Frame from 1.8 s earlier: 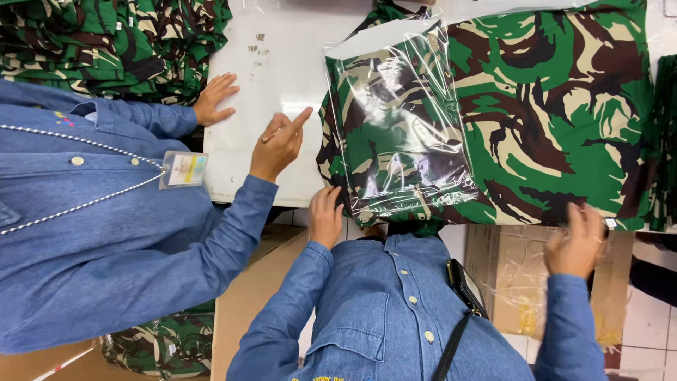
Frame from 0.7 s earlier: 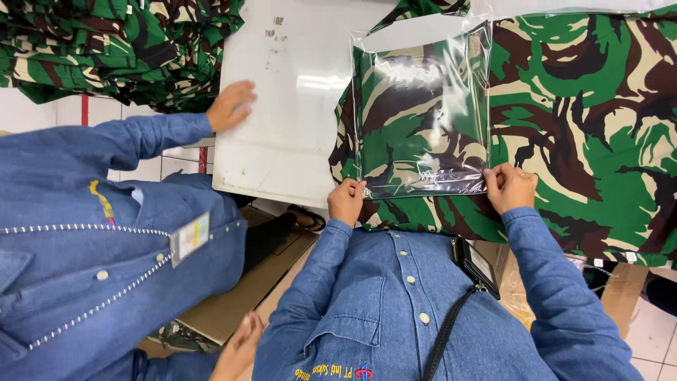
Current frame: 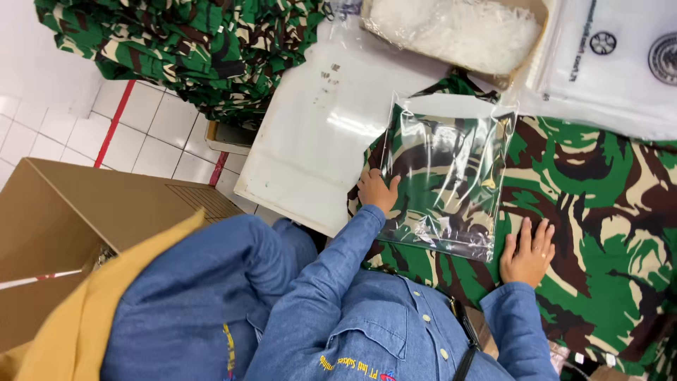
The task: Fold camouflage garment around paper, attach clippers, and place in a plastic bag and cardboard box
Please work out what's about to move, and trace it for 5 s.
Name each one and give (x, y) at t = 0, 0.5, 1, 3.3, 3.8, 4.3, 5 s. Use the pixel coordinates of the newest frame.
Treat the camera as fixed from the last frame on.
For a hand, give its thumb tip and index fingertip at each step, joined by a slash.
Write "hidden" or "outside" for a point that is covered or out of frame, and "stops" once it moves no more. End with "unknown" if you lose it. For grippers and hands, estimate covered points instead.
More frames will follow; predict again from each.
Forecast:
folded camouflage shirt in clear bag: (446, 178) (436, 176) outside hidden hidden (130, 310) (130, 310)
white paper sheet: hidden hidden hidden outside (470, 212) (438, 200) (421, 189)
left hand: (397, 176)/(378, 173) (404, 175)/(404, 169) (35, 279)/(16, 292) (406, 229)/(407, 209) (416, 198)/(417, 195) (397, 245)/(393, 248) (384, 238)/(394, 244)
right hand: (511, 236)/(527, 217) (494, 227)/(503, 210) (513, 235)/(524, 219) outside (526, 299)/(514, 276) (471, 179)/(482, 169) (430, 156)/(430, 138)

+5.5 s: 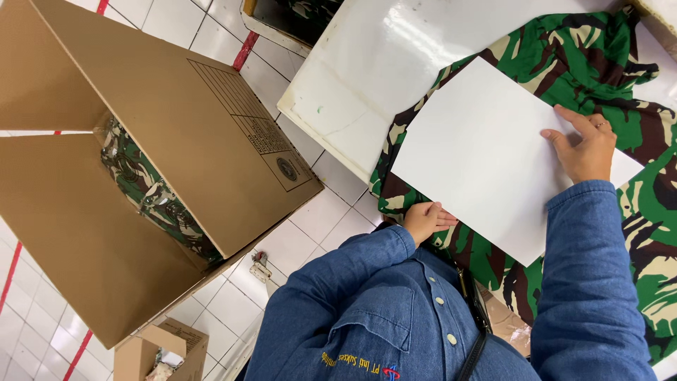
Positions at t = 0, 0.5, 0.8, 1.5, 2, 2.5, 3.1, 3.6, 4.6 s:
camouflage shirt: (561, 196) (561, 196) (575, 198) (559, 229) (573, 225) (552, 207) (558, 205) (539, 214) (547, 217)
white paper sheet: (502, 161) (506, 163) (488, 177) stops
left hand: (440, 203)/(449, 215) (478, 154)/(478, 128) (473, 144)/(474, 110) (474, 148)/(483, 125) (467, 149)/(468, 148) (477, 158)/(473, 148) (445, 151)/(457, 150) (451, 165)/(443, 162) (445, 148)/(437, 143)
right hand: (542, 130)/(557, 107) (541, 132)/(557, 109) (597, 66)/(617, 53) (532, 168)/(530, 141) (534, 180)/(541, 156) (421, 277)/(431, 276) (419, 244)/(431, 243) (581, 182)/(573, 167) (480, 86)/(484, 86)

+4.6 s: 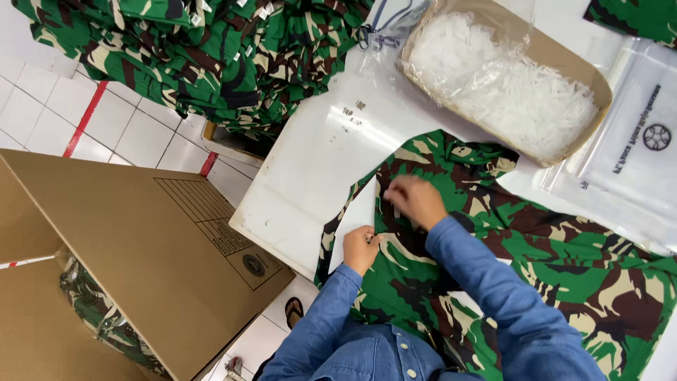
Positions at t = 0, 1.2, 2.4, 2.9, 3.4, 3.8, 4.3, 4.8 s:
camouflage shirt: (481, 286) (477, 261) (461, 243) (480, 293) (486, 287) (490, 279) (493, 283) (477, 275)
small clear plastic clip: hidden (383, 216) (373, 230) (377, 227) hidden hidden hidden hidden
left hand: (382, 237)/(375, 232) (382, 232)/(367, 222) (383, 237)/(364, 224) (431, 291)/(449, 287) (446, 292)/(442, 285) (450, 279)/(451, 276) (463, 248)/(470, 248) (454, 253)/(456, 251)
right hand: (392, 189)/(395, 189) (391, 203)/(392, 203) (379, 223)/(375, 228) (439, 315)/(455, 292) outside/(566, 365) (652, 353)/(649, 337) outside (626, 330)/(645, 348)

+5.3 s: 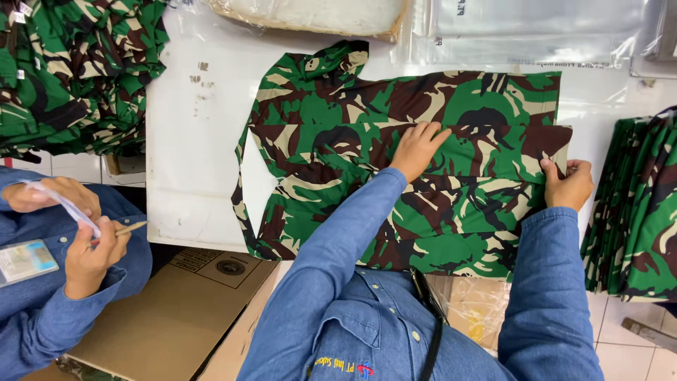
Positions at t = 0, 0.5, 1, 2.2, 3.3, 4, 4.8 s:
camouflage shirt: (407, 180) (401, 184) (317, 196) (342, 199) stops
white paper sheet: (307, 180) (307, 180) (307, 180) (299, 130) stops
small clear plastic clip: hidden hidden hidden hidden hidden outside (259, 155)
left hand: (422, 145)/(442, 131) (350, 179)/(349, 182) (276, 288)/(275, 291) (277, 165)/(270, 171) (273, 156)/(263, 144) (279, 157)/(273, 151) (270, 153)/(271, 148)
right hand: (543, 159)/(569, 165) (542, 171)/(559, 179) (288, 159)/(292, 139) (369, 118)/(378, 119) (361, 7)/(356, 2) outside (264, 142)/(262, 137)

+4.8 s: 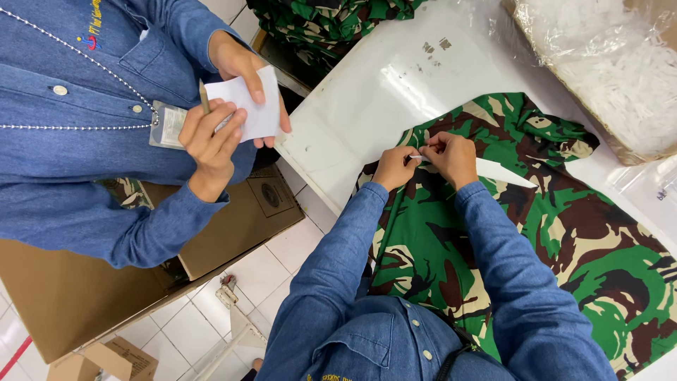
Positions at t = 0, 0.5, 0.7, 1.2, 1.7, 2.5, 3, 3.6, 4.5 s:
white paper sheet: (481, 169) (476, 161) (473, 162) (470, 168) (466, 168) (473, 168) (478, 162) stops
small clear plastic clip: hidden hidden (623, 118) (536, 183) (533, 182) (528, 184) (537, 181) (537, 181) hidden
clear plastic bag with black logos: hidden hidden hidden hidden hidden outside outside outside (511, 238)
left hand: (417, 159)/(419, 154) (420, 142)/(424, 134) (495, 180)/(500, 161) (508, 192)/(507, 183) (508, 185)/(512, 183) (508, 184)/(510, 180) (499, 176)/(515, 161) (425, 199)/(432, 186) (413, 263)/(415, 254)
right hand: (425, 149)/(427, 144) (619, 106)/(636, 94) (617, 114)/(624, 114) (547, 180)/(543, 174) (537, 176)/(536, 174) (535, 184)/(529, 181) (661, 175)/outside outside (427, 244)/(447, 238)

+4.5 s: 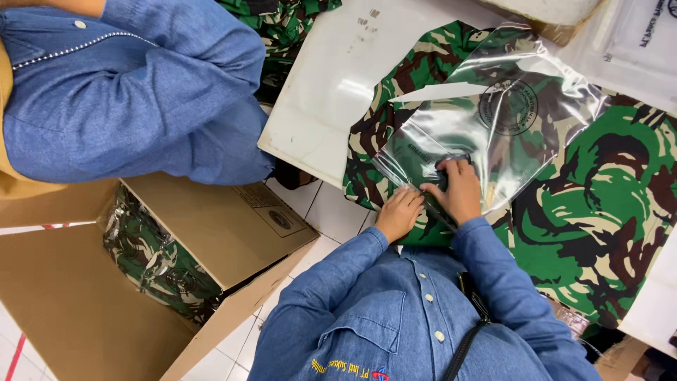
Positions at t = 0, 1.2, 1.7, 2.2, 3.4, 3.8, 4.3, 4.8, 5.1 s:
camouflage shirt: (450, 175) (450, 175) (450, 175) (449, 176) (458, 181) (475, 156) (484, 146) stops
white paper sheet: (439, 93) (439, 93) (439, 93) (445, 98) (472, 103) (498, 80) (505, 62) (504, 65) (498, 63)
clear plastic bag with black logos: (489, 127) outside (380, 11) (414, 37) (472, 147) (483, 155) stops
thin clear adhesive backing strip: hidden hidden hidden hidden hidden hidden (468, 235) (471, 239) (556, 290)
left hand: (424, 206)/(423, 199) (353, 75)/(328, 57) (373, 124)/(357, 107) (404, 132)/(383, 124) (406, 232)/(406, 226) (414, 215)/(402, 221) (411, 215)/(405, 215) (408, 219)/(410, 217) (407, 218)/(406, 221)
right hand: (429, 183)/(444, 170) (517, 21)/outside (449, 62)/(449, 52) (491, 80)/(475, 56) (522, 253)/(520, 236) (503, 242)/(508, 236) (477, 233)/(491, 216) (410, 227)/(416, 227) (634, 326)/(630, 325)

